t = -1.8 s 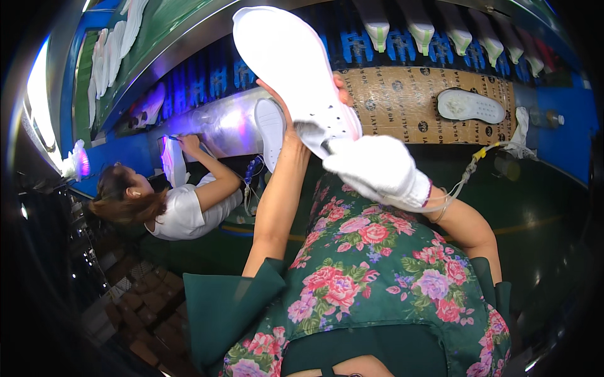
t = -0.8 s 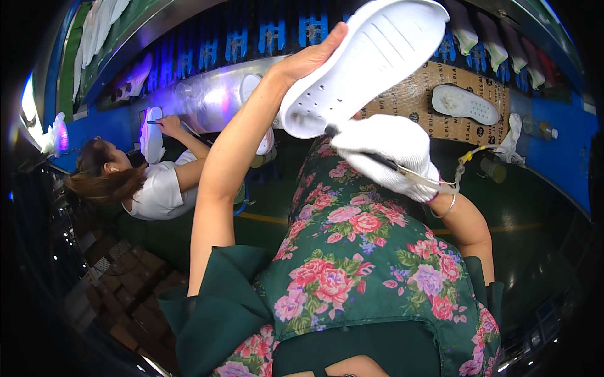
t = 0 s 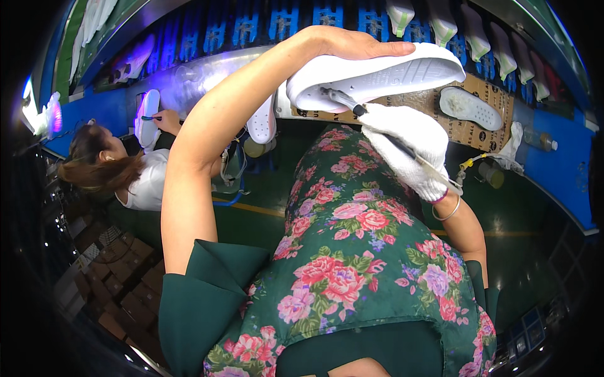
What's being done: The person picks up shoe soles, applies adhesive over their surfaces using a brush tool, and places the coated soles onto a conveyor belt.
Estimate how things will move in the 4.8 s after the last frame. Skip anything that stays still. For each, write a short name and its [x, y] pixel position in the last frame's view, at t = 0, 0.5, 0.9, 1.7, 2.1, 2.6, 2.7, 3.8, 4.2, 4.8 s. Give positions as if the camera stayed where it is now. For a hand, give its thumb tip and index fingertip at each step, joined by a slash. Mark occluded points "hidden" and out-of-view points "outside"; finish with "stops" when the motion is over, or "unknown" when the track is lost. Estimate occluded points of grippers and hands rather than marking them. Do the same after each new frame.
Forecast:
white shoe sole: [376, 77] [371, 67] [369, 66] [367, 62] [378, 67] [386, 48] [378, 44] [372, 9] [392, 18] [445, 51]
adhesive brush with feed tube: [377, 124] [371, 134] [420, 84] [403, 113] [412, 67] [392, 84] [402, 85] [407, 117] [396, 117] [377, 153]
left hand: [418, 56]/[387, 60] [401, 32]/[377, 51] [354, 47]/[385, 57] [301, 75]/[378, 55] [341, 82]/[390, 73] [341, 69]/[400, 65] [321, 64]/[387, 51] [284, 32]/[377, 12] [303, 23]/[379, 11] [334, 1]/[417, 37]
right hand: [373, 134]/[368, 120] [366, 141]/[367, 123] [418, 88]/[419, 73] [399, 131]/[398, 110] [399, 109]/[399, 71] [394, 96]/[399, 72] [393, 97]/[398, 75] [383, 115]/[382, 100] [385, 128]/[382, 110] [369, 165]/[366, 152]

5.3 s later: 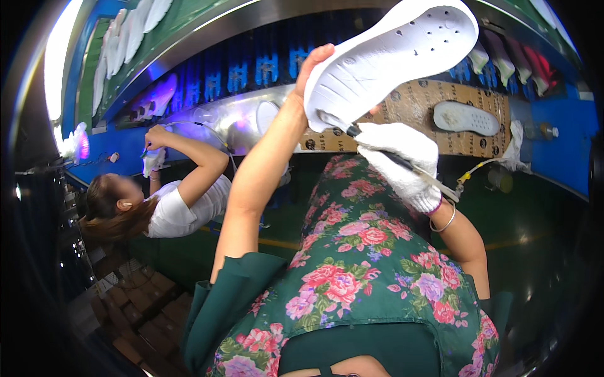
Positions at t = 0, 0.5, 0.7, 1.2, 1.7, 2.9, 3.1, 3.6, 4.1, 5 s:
white shoe sole: [390, 61] [377, 96] [360, 87] hidden hidden hidden hidden hidden hidden hidden
white shoe sole: [159, 11] [159, 11] [159, 11] [159, 11] [159, 11] [314, 172] [326, 171] [317, 134] [326, 136] [291, 103]
adhesive brush with feed tube: [373, 141] [425, 90] [412, 145] [435, 160] [412, 137] [347, 110] [365, 121] [342, 102] [361, 104] [321, 146]
left hand: [322, 43]/[377, 57] [341, 89]/[385, 93] [296, 109]/[356, 89] [519, 24]/[514, 32] [206, 1]/outside [302, 102]/[317, 90] [309, 137]/[354, 129] [283, 128]/[348, 107] [292, 126]/[351, 108] [256, 109]/[325, 92]
right hand: [367, 155]/[363, 142] [420, 104]/[418, 90] [410, 154]/[410, 139] [430, 158]/[432, 151] [412, 134]/[413, 126] [357, 117]/[352, 98] [365, 123]/[358, 109] [344, 112]/[333, 93] [351, 117]/[349, 102] [325, 153]/[311, 143]

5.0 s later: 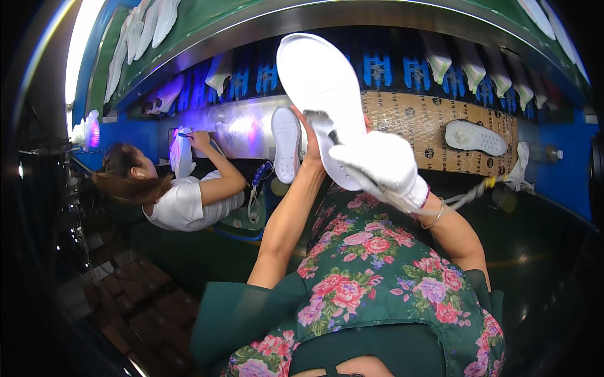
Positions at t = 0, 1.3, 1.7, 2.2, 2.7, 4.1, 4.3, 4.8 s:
white shoe sole: [326, 108] [319, 89] [357, 101] [376, 125] [371, 122] [364, 114] [369, 114] [380, 115]
adhesive brush with feed tube: [349, 153] [359, 168] [358, 178] [361, 176] [374, 163] [399, 152] [401, 128] [397, 124]
left hand: [283, 109]/[353, 101] [270, 85]/[345, 78] [314, 74]/[364, 83] [378, 89]/[376, 109] [388, 94]/[372, 103] [323, 126]/[382, 104] [339, 130]/[385, 107] [358, 135]/[399, 124]
right hand: [351, 160]/[341, 149] [352, 184]/[343, 173] [355, 196]/[345, 188] [360, 189]/[347, 181] [369, 177]/[361, 169] [398, 166]/[393, 148] [399, 150]/[392, 124] [395, 137]/[398, 112]

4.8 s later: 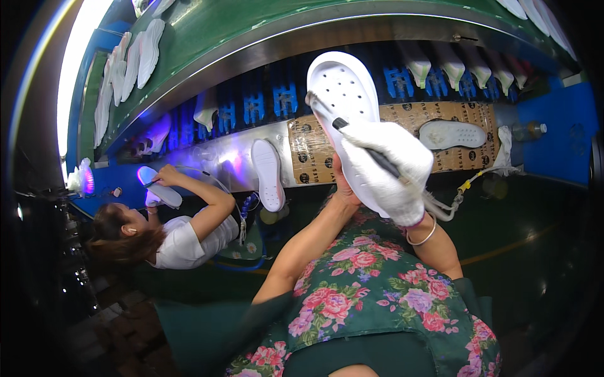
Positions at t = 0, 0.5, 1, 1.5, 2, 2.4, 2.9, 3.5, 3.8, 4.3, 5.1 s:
white shoe sole: [352, 132] [352, 128] [351, 129] [354, 130] [340, 124] [327, 118] [315, 108] [333, 109] [355, 117] [377, 127] [357, 139]
adhesive brush with feed tube: [359, 139] [362, 143] [359, 147] [364, 146] [362, 156] [363, 160] [344, 188] [354, 192] [359, 189] [353, 193] [408, 117]
left hand: [333, 156]/[373, 137] [330, 150]/[373, 131] [328, 151]/[372, 131] [325, 150]/[371, 130] [303, 140]/[357, 114] [294, 134]/[353, 110] [278, 127]/[350, 106] [276, 118]/[355, 109] [284, 111]/[359, 112] [304, 107]/[366, 114] [325, 132]/[368, 125]
right hand: [359, 152]/[358, 129] [360, 163]/[359, 140] [356, 168]/[360, 139] [365, 155]/[367, 139] [360, 167]/[360, 142] [357, 172]/[355, 155] [342, 197]/[335, 187] [352, 201]/[345, 191] [352, 201]/[348, 191] [351, 205]/[342, 195] [403, 128]/[403, 117]

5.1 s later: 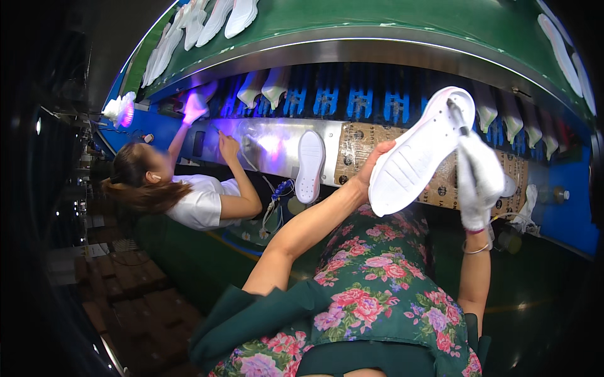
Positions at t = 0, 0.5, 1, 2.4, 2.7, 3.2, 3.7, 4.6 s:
white shoe sole: [421, 151] [456, 96] [534, 28] stops
white shoe sole: [242, 14] [242, 14] [242, 14] [194, 30] [180, 39] [172, 64] [169, 142] [350, 209]
adhesive brush with feed tube: [467, 144] [472, 209] [445, 208] [393, 162] [391, 162] [385, 163] [421, 144] [393, 181]
left hand: [390, 138]/[427, 143] [374, 99]/[464, 101] [516, 164]/[527, 143] [208, 34]/[211, 25] [191, 53]/[193, 44] [207, 74]/[203, 65] [179, 134]/[172, 127] [334, 180]/[384, 176]
right hand: [460, 153]/[463, 143] [471, 208]/[475, 199] [443, 203]/[445, 198] [388, 159]/[390, 153] [388, 162]/[390, 155] [381, 160]/[382, 153] [424, 139]/[422, 125] [392, 185]/[386, 169]

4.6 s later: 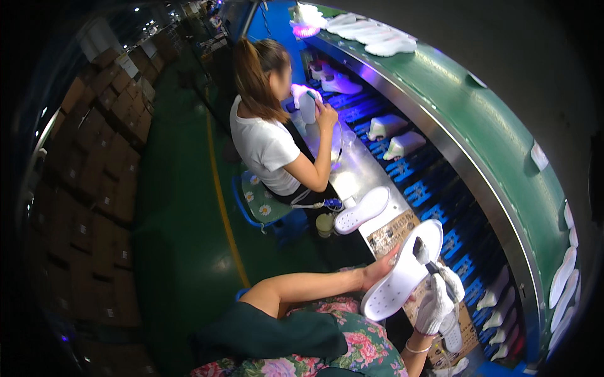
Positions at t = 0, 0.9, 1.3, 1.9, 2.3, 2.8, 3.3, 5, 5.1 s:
white shoe sole: [404, 270] [434, 261] [432, 244] [423, 227] [423, 214] [421, 214] [439, 234] [433, 241] [432, 240]
adhesive brush with feed tube: [439, 277] [445, 267] [441, 259] [419, 265] [401, 270] [409, 277] [403, 275] [433, 268] [429, 271]
left hand: [396, 244]/[422, 270] [411, 232]/[436, 256] [406, 216]/[432, 237] [394, 198]/[428, 237] [392, 187]/[427, 233] [397, 182]/[431, 223] [426, 191]/[443, 232] [409, 228]/[427, 240] [403, 216]/[424, 233]
right hand: [436, 279]/[442, 268] [440, 269]/[448, 263] [432, 267]/[440, 257] [410, 272]/[417, 259] [396, 275]/[403, 261] [398, 282]/[402, 274] [390, 281]/[397, 269] [429, 270]/[432, 263] [424, 272]/[429, 264]

